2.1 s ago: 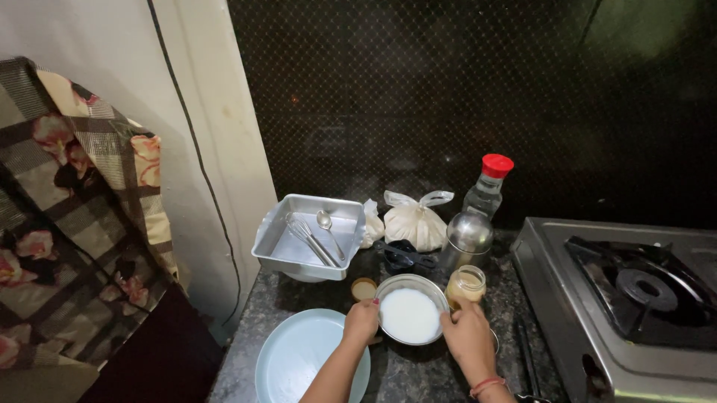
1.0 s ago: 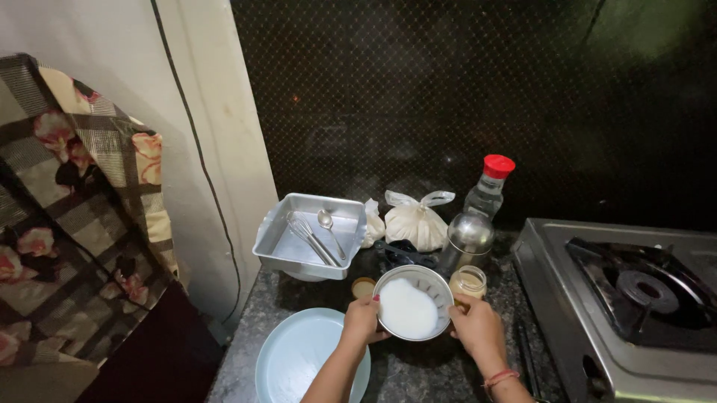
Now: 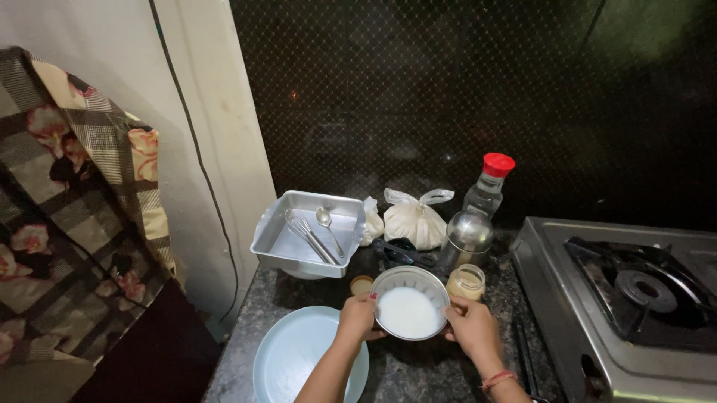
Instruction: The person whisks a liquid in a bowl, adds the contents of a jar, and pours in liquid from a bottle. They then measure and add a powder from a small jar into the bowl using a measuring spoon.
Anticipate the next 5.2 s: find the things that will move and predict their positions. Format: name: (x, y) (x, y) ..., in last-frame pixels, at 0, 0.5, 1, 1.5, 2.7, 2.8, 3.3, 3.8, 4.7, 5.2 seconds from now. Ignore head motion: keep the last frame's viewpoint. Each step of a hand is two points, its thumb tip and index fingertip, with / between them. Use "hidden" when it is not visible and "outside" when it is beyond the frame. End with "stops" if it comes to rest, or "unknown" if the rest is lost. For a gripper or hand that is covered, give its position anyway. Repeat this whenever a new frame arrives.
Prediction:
left hand: (375, 294)/(381, 296) (376, 297)/(384, 299) (378, 298)/(386, 297) (378, 297)/(386, 297) (377, 301)/(384, 299) (376, 301)/(386, 299) (378, 298)/(383, 301) (371, 283)/(384, 285) (374, 285)/(388, 282) (377, 285)/(392, 283)
right hand: (446, 309)/(448, 297) (448, 312)/(449, 301) (449, 311)/(449, 301) (449, 312)/(450, 302) (446, 315)/(447, 305) (446, 315)/(448, 304) (446, 317)/(446, 307) (447, 312)/(449, 303) (449, 284)/(427, 277) (451, 282)/(425, 276)

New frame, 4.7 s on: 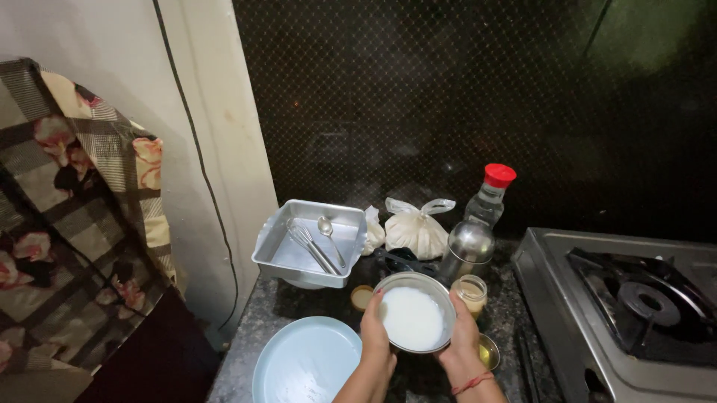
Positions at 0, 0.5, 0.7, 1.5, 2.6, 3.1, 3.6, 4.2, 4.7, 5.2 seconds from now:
left hand: (378, 294)/(391, 290) (381, 294)/(395, 292) (378, 294)/(389, 291) (373, 299)/(378, 294) (372, 310)/(365, 302) (447, 284)/(449, 306) (389, 275)/(413, 274) (363, 304)/(369, 291) (373, 302)/(376, 293) (378, 296)/(384, 290)
right hand: (453, 293)/(431, 286) (455, 291)/(429, 285) (455, 292)/(430, 286) (443, 301)/(432, 296) (447, 322)/(448, 307) (428, 332)/(426, 317) (407, 343)/(409, 293) (469, 311)/(461, 324) (463, 334)/(464, 325) (484, 192)/(527, 173)

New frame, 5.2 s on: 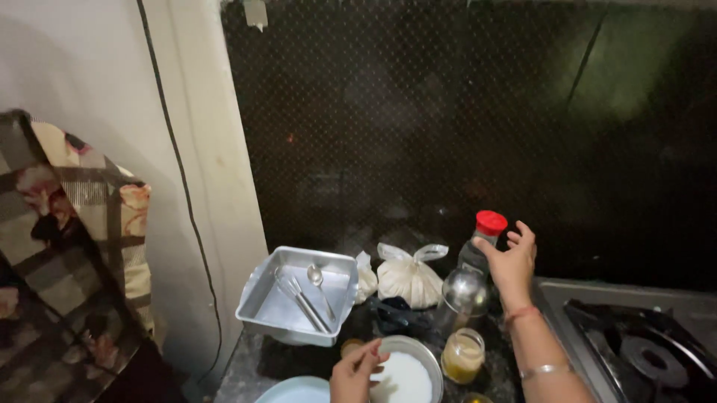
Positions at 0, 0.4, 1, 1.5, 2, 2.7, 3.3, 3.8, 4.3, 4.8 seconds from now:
clear labelled bottle: (474, 259) (471, 254) (494, 221) (422, 294) (399, 327) (394, 347) (372, 343) (369, 348) stops
red bottle cap: (491, 222) (488, 218) (536, 165) (451, 219) (423, 255) (434, 276) (451, 292) (440, 295) (440, 302) (433, 309)
left hand: (370, 351)/(376, 342) (380, 347)/(385, 341) (392, 323)/(396, 320) (438, 330)/(411, 284) (415, 361)/(384, 320) (410, 390)/(384, 339) (380, 391)/(350, 339) (362, 401)/(330, 331) outside/(333, 347) outside/(326, 351)
right hand: (477, 241)/(519, 222) (465, 228)/(487, 223) (510, 176)/(514, 172) (434, 243)/(434, 223) (403, 267)/(432, 244) (406, 296)/(411, 259) (448, 306)/(452, 263) (433, 310)/(436, 270) (431, 319)/(434, 278) (427, 324)/(426, 288)

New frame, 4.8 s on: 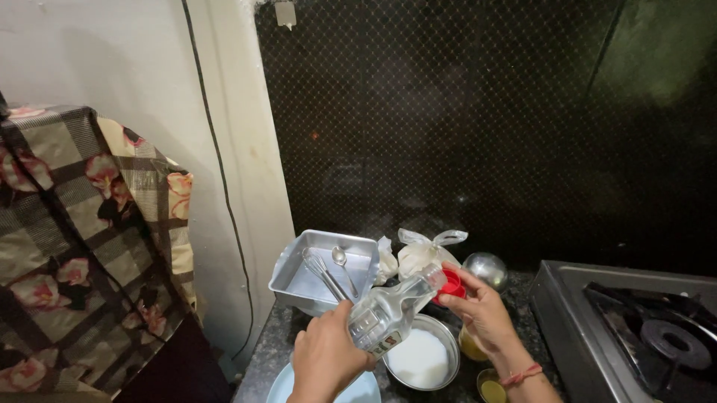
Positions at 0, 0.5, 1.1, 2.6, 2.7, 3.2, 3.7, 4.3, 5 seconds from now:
clear labelled bottle: (383, 317) (381, 317) (383, 321) (368, 308) (368, 307) (368, 308) (368, 311) (371, 316) (391, 323)
red bottle cap: (449, 284) (446, 288) (447, 281) (444, 294) (445, 294) (447, 292) (448, 292) (454, 278) (434, 224)
left hand: (369, 367)/(349, 318) (365, 366)/(347, 319) (377, 363)/(355, 311) (382, 341)/(361, 296) (381, 342)/(361, 297) (382, 344)/(362, 299) (381, 345)/(361, 300) (383, 351)/(365, 307) (399, 362)/(378, 312)
right hand: (443, 298)/(443, 266) (440, 301)/(440, 270) (445, 290)/(444, 261) (438, 316)/(438, 272) (439, 316)/(438, 272) (442, 317)/(438, 271) (445, 316)/(437, 271) (449, 299)/(451, 257) (436, 248)/(425, 203)

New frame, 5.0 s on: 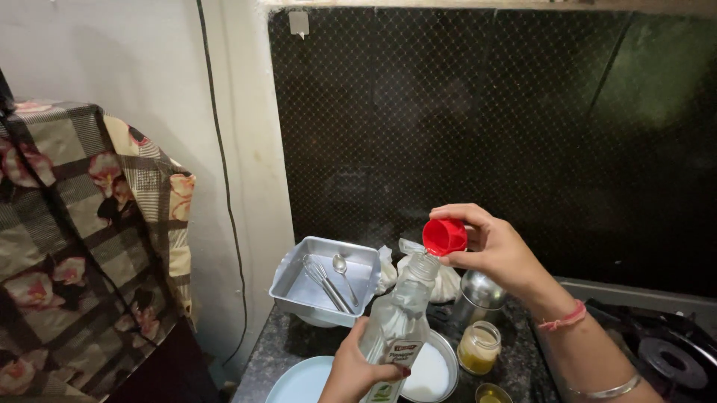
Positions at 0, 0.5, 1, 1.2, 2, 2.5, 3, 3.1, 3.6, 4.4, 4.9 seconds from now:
clear labelled bottle: (395, 334) (401, 335) (410, 331) (409, 335) (408, 338) (410, 341) (411, 343) (410, 341) (414, 346) (420, 327) (505, 250)
red bottle cap: (445, 236) (444, 245) (447, 253) (446, 262) (443, 274) (445, 280) (446, 276) (444, 271) (450, 280) (456, 258) (558, 173)
left hand: (404, 373)/(382, 322) (410, 372)/(388, 323) (417, 376)/(399, 324) (417, 373)/(400, 325) (404, 377)/(390, 327) (405, 375)/(392, 331) (404, 376)/(392, 329) (405, 374)/(388, 328) (402, 379)/(391, 328) (430, 367)/(412, 316) (432, 328)/(413, 292)
right hand: (446, 260)/(436, 216) (450, 268)/(419, 240) (462, 273)/(416, 228) (460, 285)/(412, 245) (446, 296)/(426, 254) (438, 288)/(459, 273) (431, 297)/(417, 267) (422, 282)/(438, 276) (426, 301)/(409, 276) (443, 282)/(447, 212) (521, 190)/(525, 179)

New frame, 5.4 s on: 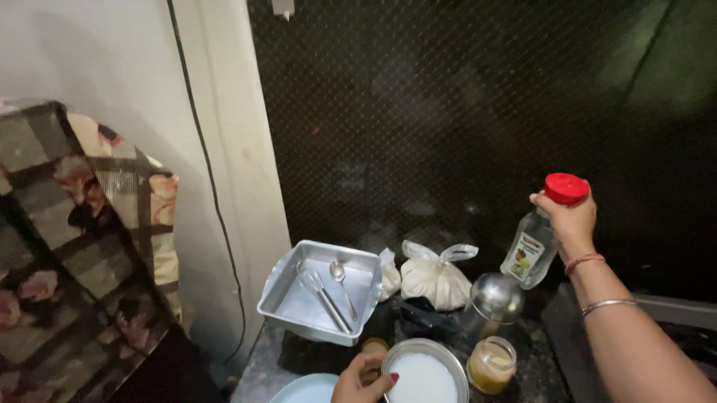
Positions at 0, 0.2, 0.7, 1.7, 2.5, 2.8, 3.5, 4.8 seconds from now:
clear labelled bottle: (533, 245) (524, 257) (512, 256) stops
red bottle cap: (566, 188) (552, 211) (535, 214) (531, 221) stops
left hand: (393, 378)/(385, 359) (388, 372)/(377, 355) (390, 368)/(383, 355) (390, 370)/(380, 354) (389, 371)/(381, 355) (387, 369)/(379, 355) (385, 370)/(384, 360) (399, 335)/(390, 369)
right hand: (533, 198)/(555, 186) (521, 217)/(542, 207) (508, 223)/(538, 207) (458, 379)/(451, 379) outside outside outside (444, 391)/(451, 384)

